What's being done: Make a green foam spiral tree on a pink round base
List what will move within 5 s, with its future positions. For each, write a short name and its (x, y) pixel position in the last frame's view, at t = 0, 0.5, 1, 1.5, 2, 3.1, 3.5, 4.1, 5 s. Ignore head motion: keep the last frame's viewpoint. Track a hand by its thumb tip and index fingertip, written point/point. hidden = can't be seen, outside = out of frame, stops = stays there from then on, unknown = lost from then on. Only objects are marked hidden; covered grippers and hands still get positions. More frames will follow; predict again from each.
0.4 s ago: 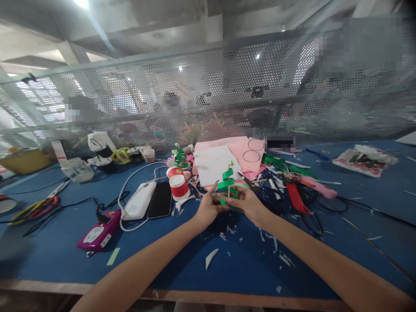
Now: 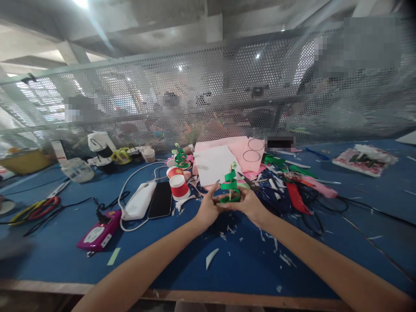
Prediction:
green foam spiral tree: (231, 186) (235, 186) (234, 185) (232, 185) (226, 182) (224, 185) (228, 185) (234, 192) (238, 194)
left hand: (233, 208)/(221, 182) (236, 208)/(221, 182) (236, 208)/(221, 182) (232, 206)/(216, 182) (227, 202)/(211, 179) (226, 204)/(214, 182) (230, 206)/(221, 185) (233, 212)/(226, 189) (235, 212)/(220, 186)
right hand: (224, 207)/(223, 189) (226, 197)/(226, 188) (225, 196)/(227, 186) (226, 198)/(234, 182) (224, 200)/(232, 187) (227, 192)/(227, 187) (228, 197)/(228, 185) (230, 191)/(228, 186) (237, 184)/(234, 177)

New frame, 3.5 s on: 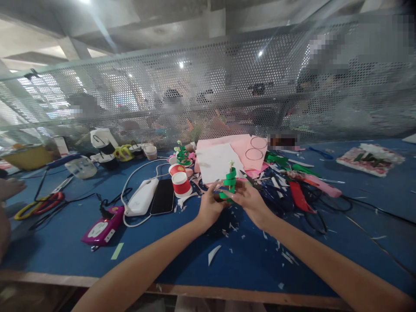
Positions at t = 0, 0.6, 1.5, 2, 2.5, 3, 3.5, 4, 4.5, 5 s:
green foam spiral tree: (230, 183) (237, 190) (240, 191) (239, 192) (236, 187) (235, 187) (236, 189) (236, 190) (237, 188) (233, 183)
left hand: (232, 203)/(223, 183) (235, 209)/(228, 186) (237, 209)/(222, 184) (236, 211)/(223, 183) (234, 208)/(221, 182) (236, 210)/(223, 182) (234, 210)/(222, 181) (235, 210)/(221, 181) (232, 208)/(223, 178) (232, 207)/(223, 178)
right hand: (231, 195)/(231, 182) (233, 189)/(230, 183) (240, 181)/(236, 175) (242, 179)/(236, 175) (229, 193)/(234, 187) (233, 189)/(232, 179) (233, 187)/(227, 186) (237, 186)/(234, 176) (246, 176)/(238, 171) (233, 188)/(231, 178)

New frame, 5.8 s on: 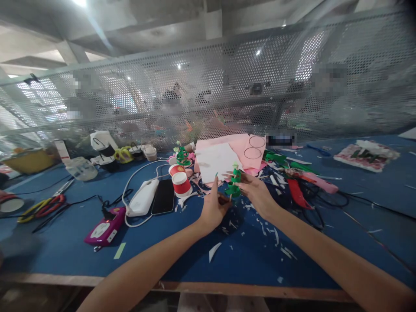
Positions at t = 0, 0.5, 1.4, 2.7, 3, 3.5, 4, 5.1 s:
green foam spiral tree: (233, 185) (233, 187) (224, 181) (208, 168) (208, 170) (214, 170) (214, 170) (237, 183)
left hand: (231, 204)/(218, 176) (231, 206)/(219, 177) (230, 201)/(214, 178) (212, 184)/(203, 170) (216, 184)/(205, 170) (219, 187)/(205, 172) (218, 186)/(205, 173) (232, 201)/(218, 176)
right hand: (237, 184)/(231, 174) (235, 182)/(234, 175) (233, 189)/(233, 179) (233, 198)/(228, 196) (231, 201)/(226, 200) (230, 204)/(225, 202) (230, 204)/(224, 202) (239, 184)/(238, 173)

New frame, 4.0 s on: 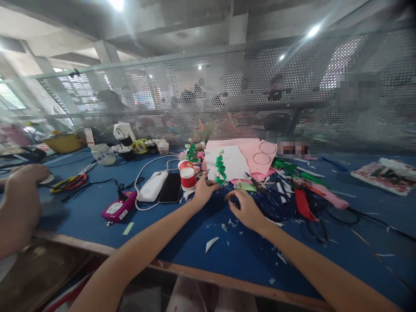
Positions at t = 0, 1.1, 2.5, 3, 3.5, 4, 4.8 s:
green foam spiral tree: (220, 169) (241, 183) (245, 186) (245, 188) (237, 182) (240, 183) (241, 185)
left hand: (223, 184)/(212, 171) (234, 200)/(224, 175) (238, 204)/(227, 178) (243, 209)/(234, 183) (238, 202)/(229, 180) (240, 204)/(231, 180) (242, 205)/(231, 181)
right hand: (232, 202)/(227, 200) (243, 183)/(243, 174) (247, 178)/(245, 170) (245, 179)/(246, 176) (232, 197)/(235, 182) (235, 187)/(234, 185) (238, 184)/(236, 181)

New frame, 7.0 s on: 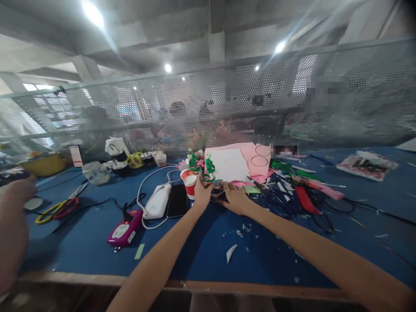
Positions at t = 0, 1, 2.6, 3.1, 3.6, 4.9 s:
green foam spiral tree: hidden (220, 172) (225, 176) (225, 175) (223, 176) (214, 179)
pink hot glue gun: (324, 188) (324, 188) hidden hidden (327, 165) (270, 186)
right hand: (219, 200)/(220, 185) (262, 191)/(259, 187) unknown

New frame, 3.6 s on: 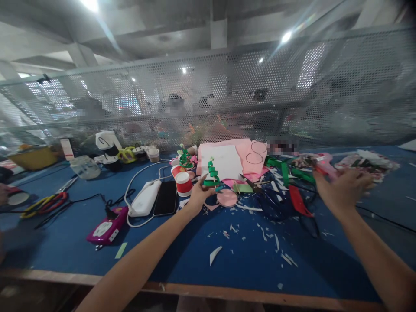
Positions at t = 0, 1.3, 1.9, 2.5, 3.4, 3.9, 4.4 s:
green foam spiral tree: (212, 175) (202, 178) (206, 181) (206, 181) (203, 177) (214, 175) (226, 179)
pink hot glue gun: (322, 166) (259, 187) (255, 189) (255, 189) (266, 181) (278, 176) (289, 172)
left hand: (219, 190)/(209, 174) (213, 185)/(211, 183) (216, 186)/(217, 183) (216, 187)/(216, 182) (216, 185)/(211, 179) (226, 190)/(218, 179) (229, 193)/(221, 172)
right hand: (314, 171)/(342, 169) (251, 193)/(258, 203) (249, 195)/(250, 196) (250, 195)/(252, 190) (258, 187)/(264, 183) unknown

